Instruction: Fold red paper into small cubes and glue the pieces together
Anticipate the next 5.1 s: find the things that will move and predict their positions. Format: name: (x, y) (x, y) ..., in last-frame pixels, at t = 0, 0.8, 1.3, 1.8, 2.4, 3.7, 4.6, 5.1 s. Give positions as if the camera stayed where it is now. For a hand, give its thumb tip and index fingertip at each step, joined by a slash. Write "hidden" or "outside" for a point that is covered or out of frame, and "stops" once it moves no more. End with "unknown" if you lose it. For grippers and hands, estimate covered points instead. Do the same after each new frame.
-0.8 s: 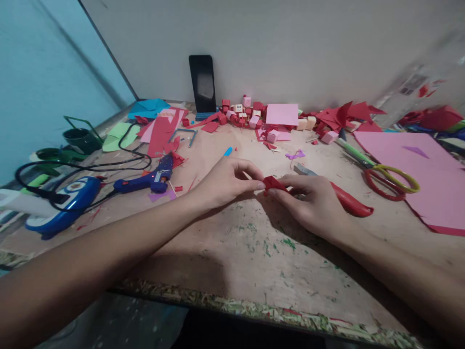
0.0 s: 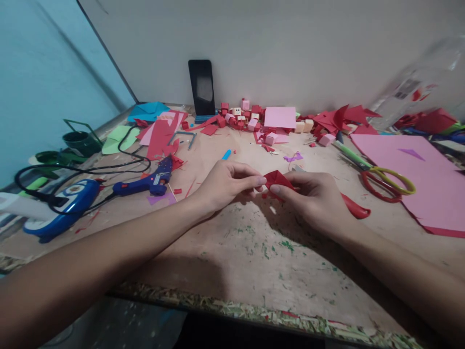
left hand: (268, 183)/(263, 188) (271, 187)/(266, 194) (272, 189)/(266, 197) (269, 181)/(262, 188) (272, 186)/(263, 197) stops
right hand: (269, 187)/(265, 194) (268, 187)/(268, 197) (264, 192)/(267, 201) (264, 191)/(265, 194) (262, 190)/(268, 196) (262, 194)/(263, 200) (261, 192)/(265, 206) (261, 192)/(266, 202)

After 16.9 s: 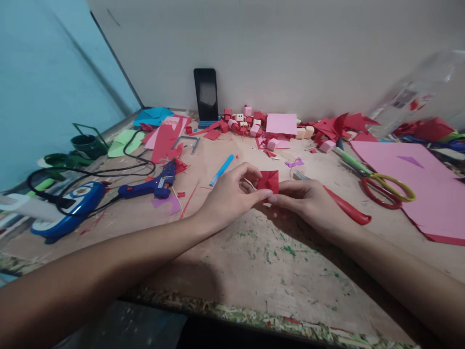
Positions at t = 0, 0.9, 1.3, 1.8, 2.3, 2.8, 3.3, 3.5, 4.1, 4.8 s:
left hand: (271, 193)/(262, 185) (261, 184)/(262, 170) (262, 186)/(267, 173) (260, 182)/(260, 173) (259, 186)/(260, 169) (258, 187)/(260, 172) (261, 189)/(256, 175) (258, 184)/(257, 186) (264, 187)/(263, 194) (263, 183)/(260, 179)
right hand: (263, 200)/(264, 204) (267, 193)/(269, 198) (264, 193)/(268, 197) (269, 187)/(275, 201) (271, 184)/(273, 195) (270, 186)/(273, 197) (270, 185)/(275, 195) (271, 186)/(273, 194) (268, 188)/(270, 197) (271, 186)/(274, 195)

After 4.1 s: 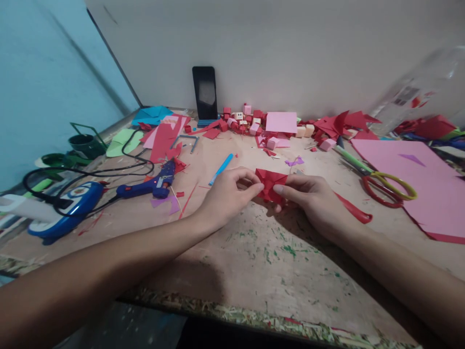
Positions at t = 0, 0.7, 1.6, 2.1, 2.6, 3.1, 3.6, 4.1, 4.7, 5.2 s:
folded red paper: (271, 185) (269, 184) (265, 179) (268, 176) (271, 186) (270, 195) (270, 198) (271, 195) (268, 196) (269, 199)
left hand: (264, 186)/(262, 193) (262, 182)/(259, 178) (263, 182)/(258, 184) (258, 179)/(257, 177) (264, 186)/(264, 184) (265, 186)/(265, 186) (271, 186)/(271, 187) (265, 190)/(270, 187) (266, 182)/(262, 192) (273, 191)/(266, 194)
right hand: (268, 187)/(270, 196) (271, 185)/(274, 194) (277, 182)/(277, 186) (287, 178)/(296, 182) (276, 181)/(276, 174) (270, 188)/(271, 186) (275, 189)/(270, 185) (269, 186)/(266, 182) (268, 191)/(274, 196) (269, 193)/(271, 203)

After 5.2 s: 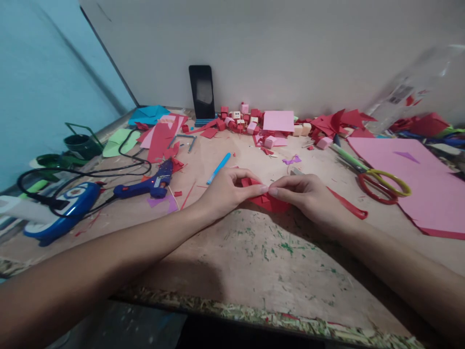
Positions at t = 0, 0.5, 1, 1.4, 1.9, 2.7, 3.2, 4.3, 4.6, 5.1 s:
folded red paper: (266, 198) (265, 198) (262, 191) (260, 187) (265, 180) (261, 187) (267, 192) stops
left hand: (270, 189)/(264, 193) (268, 191)/(264, 196) (261, 175)/(254, 185) (254, 167)/(250, 177) (265, 181)/(261, 187) (255, 178)/(263, 177) (264, 187)/(266, 181) (261, 185)/(262, 183) (270, 181)/(268, 185) (268, 191)/(267, 182)
right hand: (266, 191)/(268, 201) (265, 192)/(266, 202) (267, 186)/(273, 199) (267, 187)/(272, 199) (269, 178)/(268, 186) (268, 192)/(263, 185) (265, 188)/(271, 194) (269, 188)/(265, 182) (271, 188)/(265, 185) (265, 188)/(266, 194)

